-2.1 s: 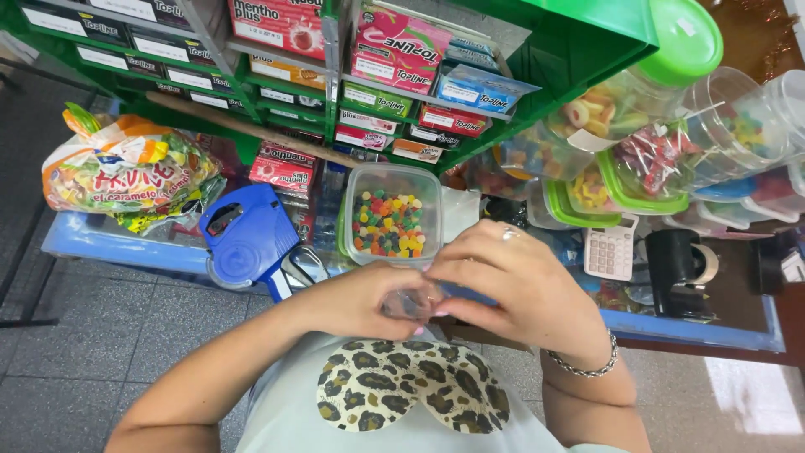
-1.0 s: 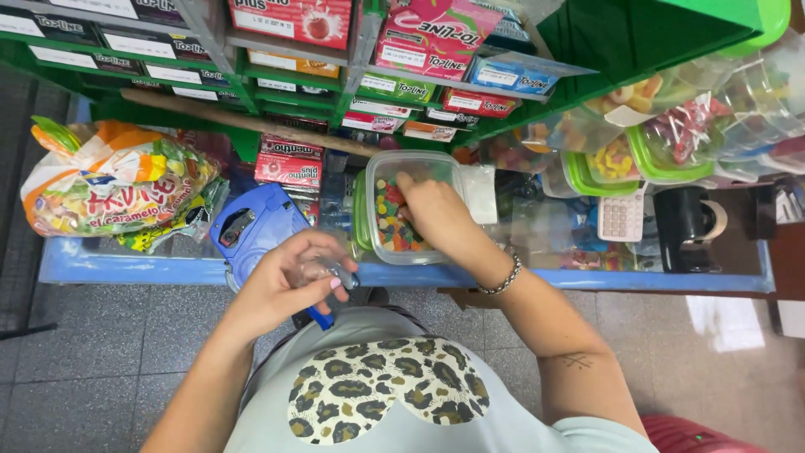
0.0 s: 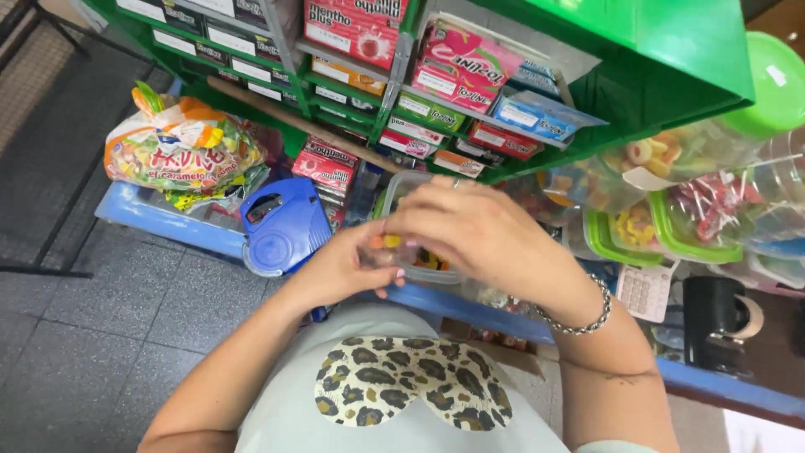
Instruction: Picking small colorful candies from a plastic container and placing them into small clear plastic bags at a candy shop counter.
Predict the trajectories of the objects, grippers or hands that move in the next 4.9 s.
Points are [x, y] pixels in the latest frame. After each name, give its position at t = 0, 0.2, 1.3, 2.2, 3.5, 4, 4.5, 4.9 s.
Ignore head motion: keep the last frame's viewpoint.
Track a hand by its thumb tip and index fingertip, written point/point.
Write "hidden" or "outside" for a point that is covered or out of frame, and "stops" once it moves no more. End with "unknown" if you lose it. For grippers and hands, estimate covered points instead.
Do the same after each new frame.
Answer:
small clear plastic bag: [384, 252] [351, 244] [337, 239] [373, 256] [329, 239] [338, 243] [348, 252] [361, 254]
yellow gummy candy: [392, 240] [359, 247] [342, 239] [373, 261] [332, 243] [339, 249] [352, 252] hidden
orange gummy candy: hidden hidden [416, 237] [408, 219] hidden hidden hidden hidden
red gummy candy: hidden hidden hidden hidden hidden hidden [401, 207] [355, 260]
left hand: [398, 277]/[409, 242] [368, 265]/[379, 238] [352, 260]/[362, 235] [376, 292]/[401, 249] [334, 273]/[355, 230] [339, 277]/[361, 236] [351, 279]/[377, 239] [367, 283]/[396, 245]
right hand: [411, 233]/[403, 232] [430, 217]/[423, 213] [419, 242]/[412, 229] [423, 224]/[409, 209] [424, 216]/[416, 213] [408, 212]/[399, 207] [405, 213]/[398, 202] [385, 231]/[370, 222]

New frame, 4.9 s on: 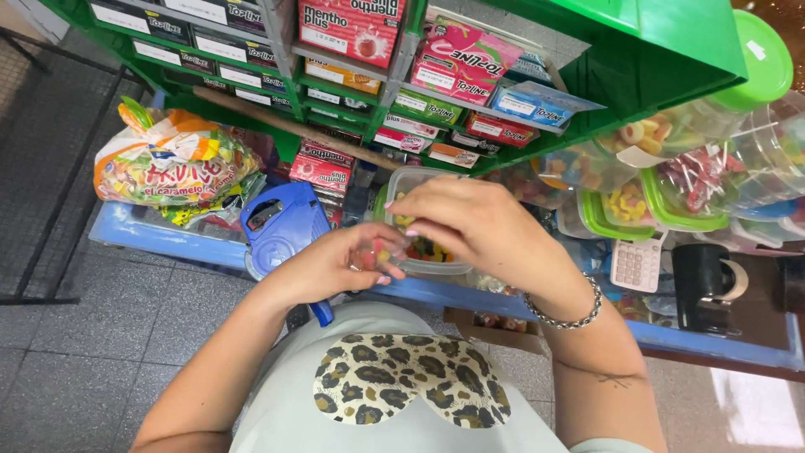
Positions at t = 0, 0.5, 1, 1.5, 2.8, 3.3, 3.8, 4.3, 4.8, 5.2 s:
small clear plastic bag: [375, 252] [351, 243] [351, 245] [371, 243] [349, 240] [345, 240] [342, 239] [346, 241] [356, 241] [378, 238]
red gummy candy: [370, 258] [364, 249] [351, 256] hidden hidden hidden hidden hidden hidden hidden
dark gummy candy: hidden hidden hidden hidden hidden hidden hidden hidden [405, 200] [379, 234]
left hand: [384, 279]/[409, 239] [361, 272]/[378, 230] [358, 274]/[373, 231] [378, 270]/[399, 225] [361, 266]/[379, 224] [356, 268]/[370, 225] [351, 268]/[366, 225] [355, 268]/[370, 225] [363, 268]/[385, 224] [380, 263]/[405, 218]
right hand: [407, 227]/[391, 220] [411, 238]/[416, 229] [415, 232]/[413, 220] [426, 214]/[423, 200] [402, 200]/[397, 200] [402, 204]/[397, 201] [403, 205]/[398, 201] [404, 208]/[401, 206] [407, 210]/[399, 191] [421, 207]/[411, 191]

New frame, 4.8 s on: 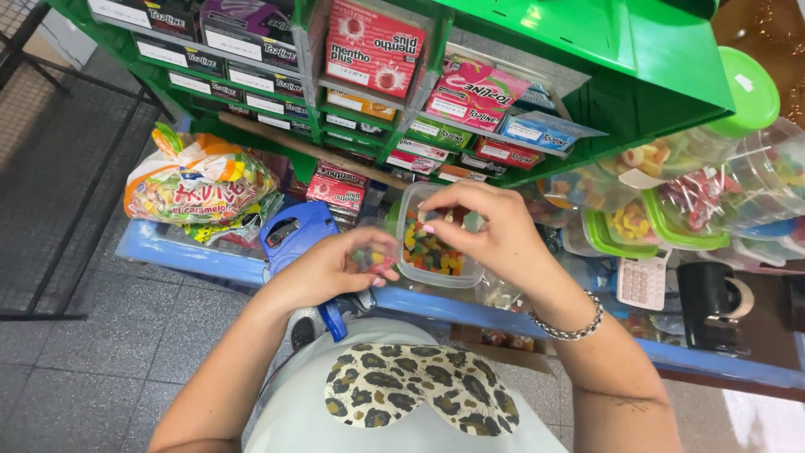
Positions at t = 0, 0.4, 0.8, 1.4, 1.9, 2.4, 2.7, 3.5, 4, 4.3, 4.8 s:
small clear plastic bag: [374, 257] [396, 253] [437, 245] [498, 262] [537, 287] [542, 304] [542, 307] [545, 319] [600, 313] [598, 308] [594, 308]
dark gummy candy: [424, 218] [396, 250] hidden hidden hidden hidden hidden hidden hidden hidden hidden
left hand: [380, 282]/[401, 241] [397, 277]/[421, 235] [438, 270]/[450, 233] [496, 272]/[496, 249] [526, 299]/[528, 268] [527, 321]/[536, 282] [530, 314]/[536, 283] [533, 314]/[537, 298] [592, 295]/[600, 285] [587, 304]/[584, 291] [587, 300]/[596, 290]
right hand: [425, 226]/[418, 209] [441, 224]/[432, 209] [456, 237]/[458, 232] [511, 270]/[515, 258] [551, 298]/[556, 280] [558, 320]/[564, 303] [550, 325]/[557, 304] [558, 325]/[554, 316] [619, 307]/[610, 302] [616, 297]/[608, 290] [600, 298]/[601, 291]

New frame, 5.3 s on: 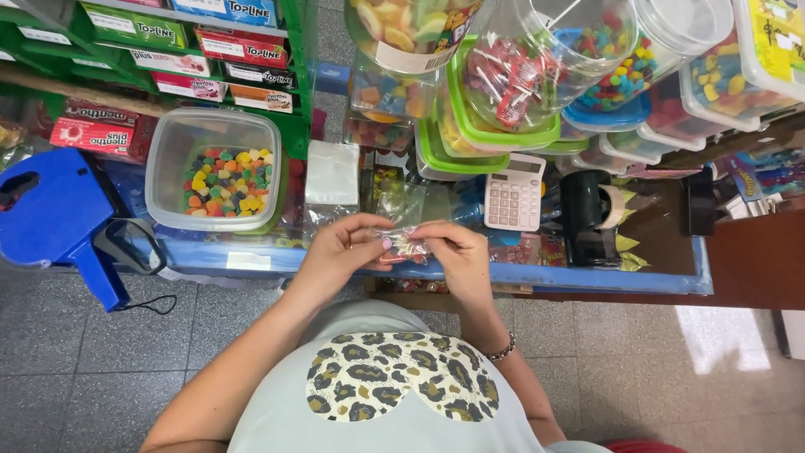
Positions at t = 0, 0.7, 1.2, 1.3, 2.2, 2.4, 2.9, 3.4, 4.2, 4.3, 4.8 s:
small clear plastic bag: [402, 247] [419, 246] [424, 250] [418, 249] [424, 250] [422, 249] [419, 250] [448, 235] [431, 238] stops
piece of clear tape: hidden hidden hidden hidden hidden [600, 257] [600, 261] [517, 259] [455, 231] [453, 231] [444, 231]
left hand: [387, 243]/[391, 223] [406, 247]/[410, 231] [410, 249]/[417, 231] [405, 249]/[412, 231] [409, 248]/[416, 230] [408, 249]/[413, 230] [404, 247]/[410, 230] [429, 234]/[433, 215] [439, 256]/[437, 218] [442, 261]/[439, 215] [422, 248]/[420, 213]
right hand: [419, 236]/[410, 234] [623, 249]/[615, 250] [608, 243]/[609, 252] [614, 241]/[602, 243] [602, 260]/[599, 264] [598, 261]/[600, 270] [597, 264]/[599, 269] [505, 272]/[521, 251] [438, 249]/[470, 212] [437, 249]/[469, 213] [442, 251]/[477, 217]

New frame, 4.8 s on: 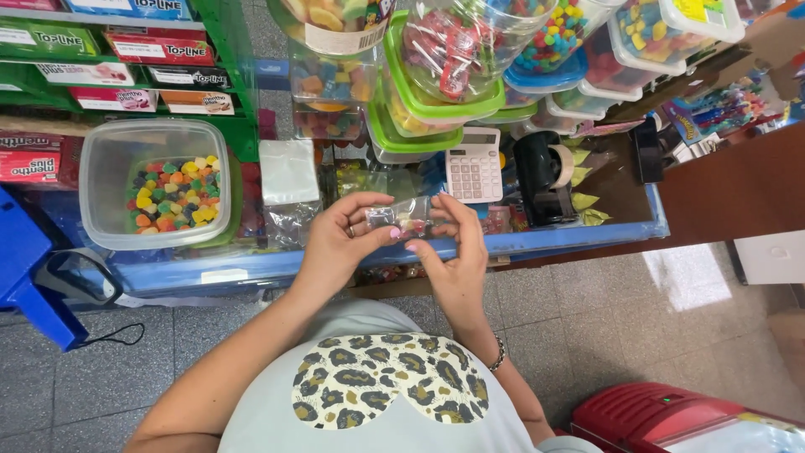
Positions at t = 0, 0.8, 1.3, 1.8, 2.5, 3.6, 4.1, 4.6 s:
small clear plastic bag: [402, 221] [405, 230] [394, 242] [416, 199] [419, 204] [384, 227] [291, 166] [281, 162]
left hand: [393, 235]/[386, 200] [403, 254]/[398, 200] [390, 254]/[390, 218] [299, 262]/[301, 242] [347, 265]/[348, 250] [388, 232]/[382, 210] [302, 168]/[280, 142] [332, 246]/[339, 224]
right hand: [413, 234]/[441, 195] [406, 248]/[414, 202] [402, 253]/[406, 231] [407, 225]/[410, 209] [431, 211]/[430, 211] [394, 236]/[394, 222] [403, 240]/[399, 221] [359, 268]/[351, 256]

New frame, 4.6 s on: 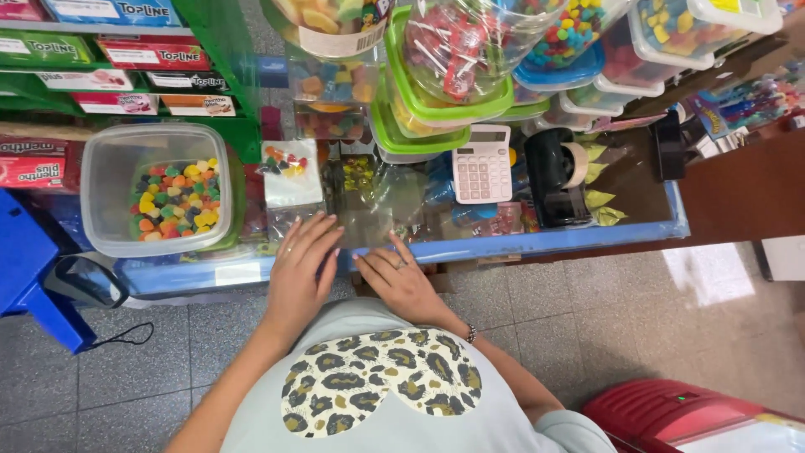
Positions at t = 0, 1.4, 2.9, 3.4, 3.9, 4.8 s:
small clear plastic bag: [381, 211] [214, 273] [200, 268] [251, 250] [252, 261] [157, 295]
left hand: [336, 250]/[343, 229] [223, 279]/[221, 264] [196, 282]/[198, 267] [244, 262]/[246, 247] [254, 271]/[253, 257] [157, 289]/[153, 273]
right hand: [364, 272]/[356, 260] [262, 261]/[265, 261] [254, 264]/[253, 265] [302, 241]/[301, 240] [296, 240]/[292, 239] [223, 257]/[225, 238]

